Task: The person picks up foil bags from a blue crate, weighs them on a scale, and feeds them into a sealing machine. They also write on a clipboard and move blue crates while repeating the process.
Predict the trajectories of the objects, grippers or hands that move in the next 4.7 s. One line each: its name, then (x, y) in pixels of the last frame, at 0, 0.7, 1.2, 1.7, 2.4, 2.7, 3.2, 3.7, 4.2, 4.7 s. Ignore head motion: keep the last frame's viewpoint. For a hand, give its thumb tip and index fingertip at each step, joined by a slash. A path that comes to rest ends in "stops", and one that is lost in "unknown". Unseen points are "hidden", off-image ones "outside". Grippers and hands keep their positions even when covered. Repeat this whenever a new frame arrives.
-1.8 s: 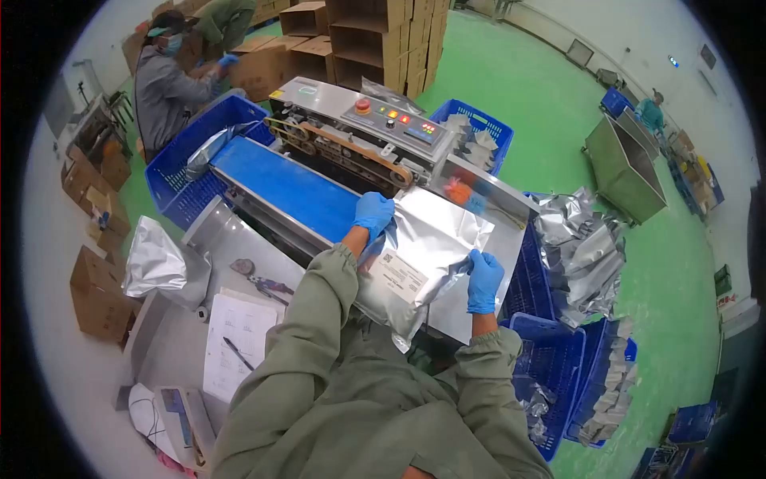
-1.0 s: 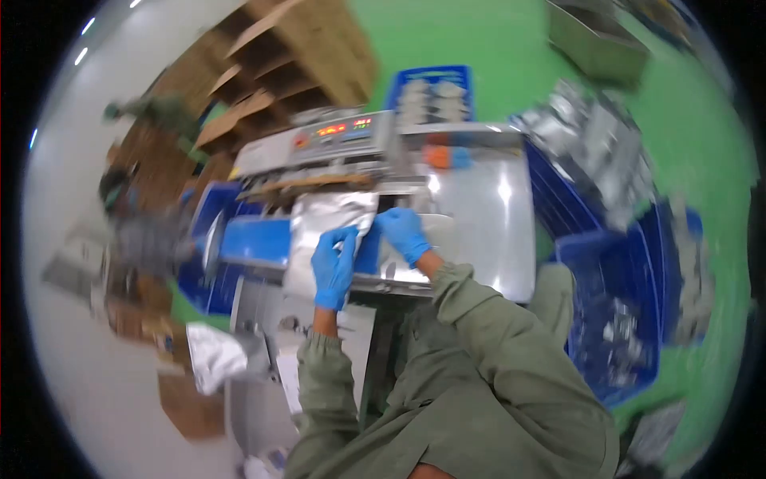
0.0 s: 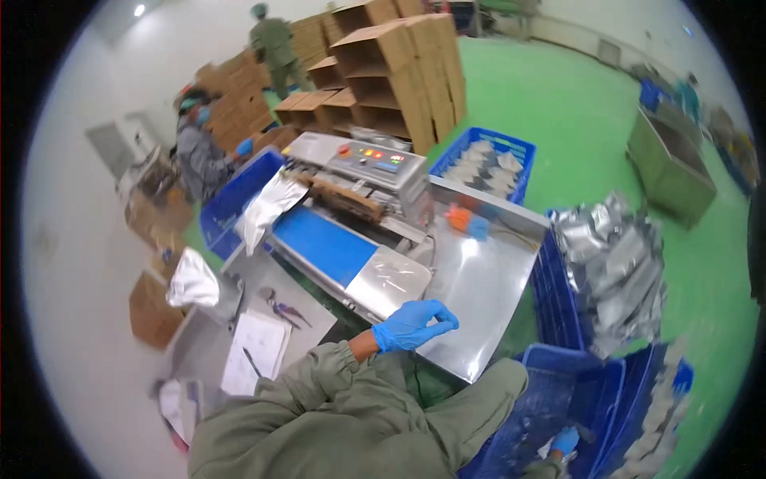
silver foil bag: (545, 448) (323, 273) (316, 257) (378, 265) (377, 281) (372, 279) (338, 254) (329, 253) stops
left hand: (448, 325)/(451, 323) (364, 270)/(366, 242) (330, 223)/(340, 221) (372, 218)/(374, 230) (373, 236)/(371, 243) (372, 233)/(372, 242) (329, 213)/(328, 214) (393, 298)/(398, 301) (470, 332)/(468, 332) (447, 343)/(452, 345)
right hand: (564, 430)/(567, 429) (478, 291)/(460, 269) (388, 277)/(389, 265) (447, 263)/(443, 269) (441, 277)/(436, 286) (435, 268)/(432, 278) (387, 244)/(389, 253) (539, 376)/(538, 376) (560, 446)/(562, 449) (577, 450)/(580, 444)

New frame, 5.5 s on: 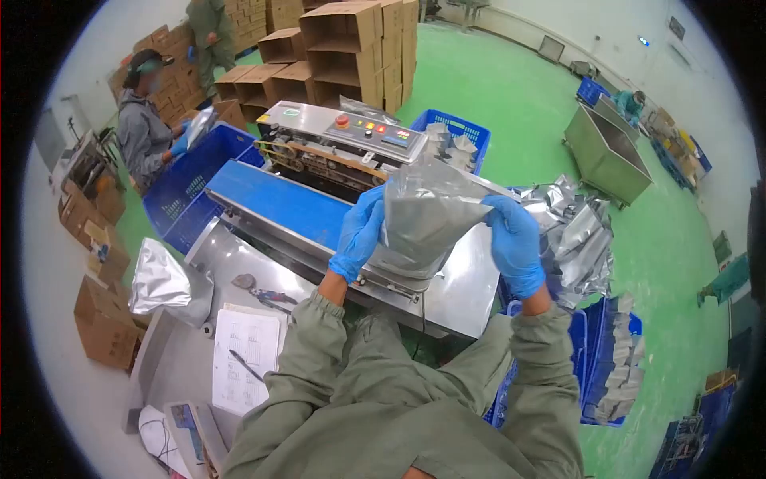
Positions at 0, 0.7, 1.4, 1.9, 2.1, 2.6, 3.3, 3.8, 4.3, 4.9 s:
silver foil bag: (427, 222) (468, 236) (434, 213) (434, 204) (422, 215) (392, 245) (384, 247) (363, 232) (150, 304) (150, 304)
left hand: (384, 204)/(388, 186) (379, 188)/(379, 174) (359, 206)/(354, 197) (376, 180)/(382, 187) (393, 178)/(394, 191) (375, 208)/(371, 214) (381, 213)/(377, 220) (351, 194)/(346, 203) (216, 336)/(212, 330) (233, 401)/(225, 388)
right hand: (491, 220)/(485, 208) (471, 241)/(474, 234) (468, 240)/(471, 236) (477, 224)/(472, 226) (486, 229)/(479, 236) (455, 236)/(453, 245) (461, 243)/(456, 251) (422, 225)/(422, 233) (345, 233)/(347, 243) (244, 382)/(252, 378)

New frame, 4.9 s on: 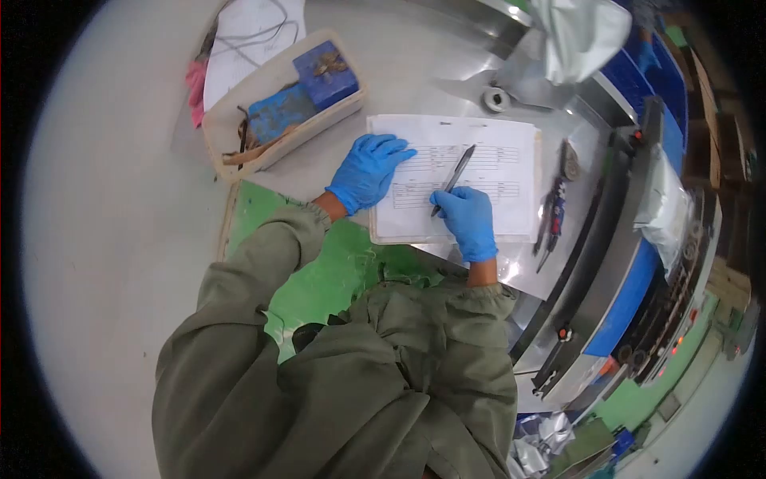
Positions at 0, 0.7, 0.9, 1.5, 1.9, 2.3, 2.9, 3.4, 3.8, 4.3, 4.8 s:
silver foil bag: hidden hidden hidden hidden hidden hidden outside (379, 407) (398, 439) outside (603, 472)
black pen: (454, 180) (443, 219) (440, 218) (442, 218) (445, 218) (483, 206) (477, 179) stops
right hand: (436, 196)/(443, 205) (415, 200)/(422, 198) (414, 198)/(421, 195) (417, 197)/(424, 196) (418, 197)/(424, 195) (451, 199)/(455, 199) (491, 442)/(488, 435) (380, 414)/(376, 413) (410, 448)/(405, 450) outside outside

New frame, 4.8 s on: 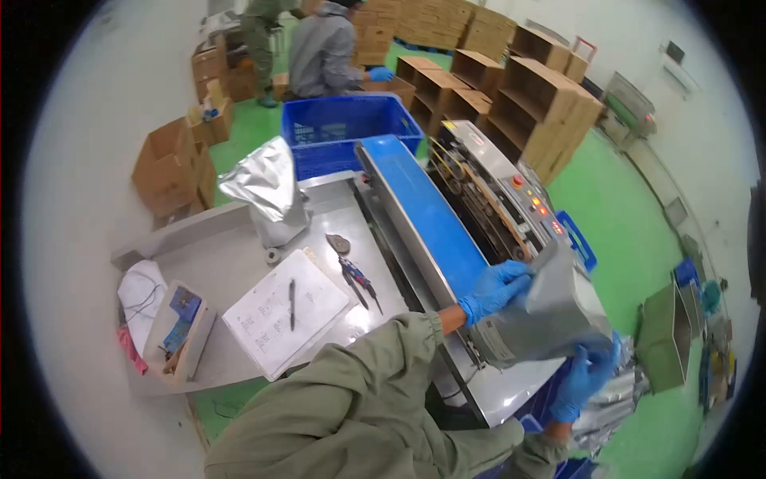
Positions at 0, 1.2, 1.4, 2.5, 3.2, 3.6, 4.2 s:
silver foil bag: (545, 314) (499, 305) (503, 285) (357, 122) stops
silver foil bag: hidden hidden hidden outside (564, 369) (523, 300) (518, 299)
left hand: (526, 275)/(529, 272) (493, 252)/(481, 257) (485, 236)/(475, 237) (549, 386)/(546, 389) (561, 356)/(575, 336) (521, 276)/(521, 268) (532, 242)/(528, 256)
right hand: (584, 349)/(597, 336) (534, 320)/(527, 326) (521, 298)/(513, 304) outside (630, 438)/(636, 427) (585, 340)/(597, 327) (569, 341)/(562, 343)

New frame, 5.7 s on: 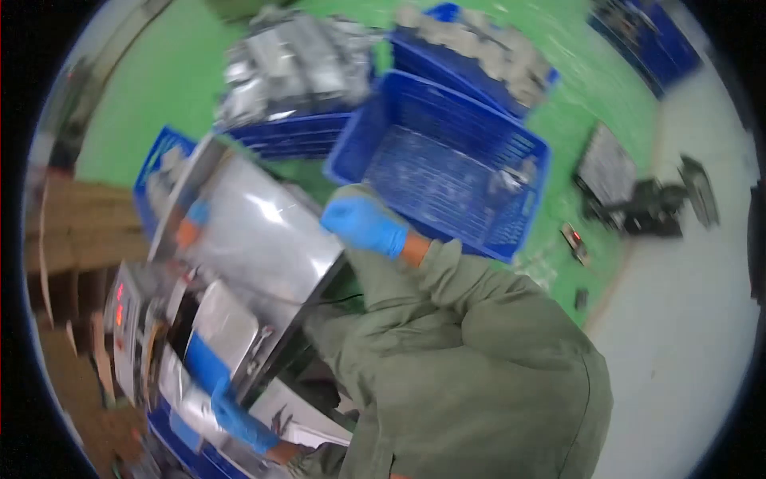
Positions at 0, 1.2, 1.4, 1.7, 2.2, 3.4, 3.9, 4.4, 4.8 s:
silver foil bag: (509, 183) (418, 164) (158, 351) (160, 435) (158, 414) (186, 396) (190, 423) (190, 423) hidden
blue plastic crate: (440, 168) (440, 168) (440, 168) (440, 168) (440, 168) (440, 168) (441, 166) (444, 167) (510, 206)
left hand: (217, 392)/(224, 379) (253, 327)/(259, 317) (216, 354)/(200, 339) (165, 399)/(145, 398) (158, 395)/(162, 383) (171, 382)/(179, 380) (225, 399)/(234, 392) (234, 341)/(244, 335) (242, 327)/(251, 322)
right hand: (333, 231)/(335, 231) (470, 176)/(458, 168) (217, 262)/(185, 282) (132, 340)/(128, 357) (160, 328)/(159, 325) (186, 330)/(196, 331) (507, 175)/(526, 170) (526, 207)/(527, 211) (593, 224)/(588, 223)

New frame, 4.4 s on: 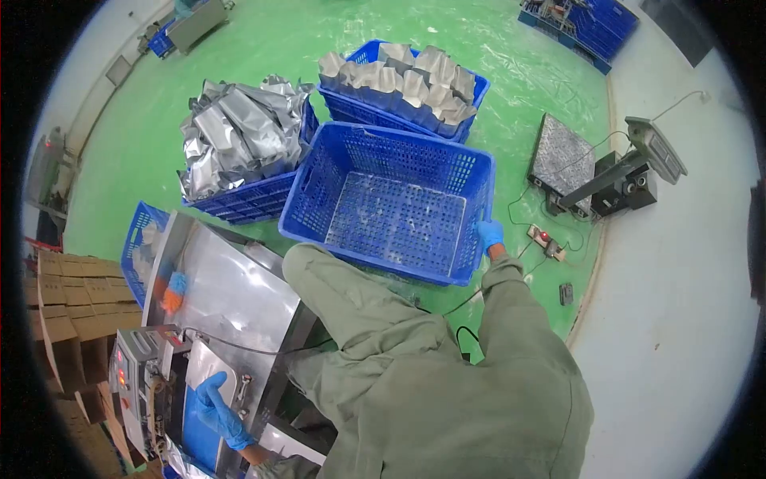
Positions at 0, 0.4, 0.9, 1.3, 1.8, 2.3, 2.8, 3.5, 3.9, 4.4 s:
blue plastic crate: (389, 204) (447, 228) (536, 262) (576, 219) (545, 63) (530, 41) (543, 98) (537, 111) (537, 104) (531, 79)
left hand: (209, 384)/(218, 380) (214, 372)/(223, 369) (222, 349)/(233, 346) (246, 326)/(255, 319) (377, 239)/(383, 218) (336, 208)/(339, 200) (328, 217)/(329, 215) (306, 219)/(306, 220) (315, 226)/(314, 231) (325, 235)/(326, 237)
right hand: (475, 222)/(478, 225) (534, 221)/(530, 221) (596, 246)/(593, 241) (712, 242)/(702, 225) (686, 39)/(682, 33) (585, 7)/(584, 15) (585, 107)/(585, 105) (563, 162)/(571, 160) (584, 140)/(578, 139) (512, 75)/(508, 80)

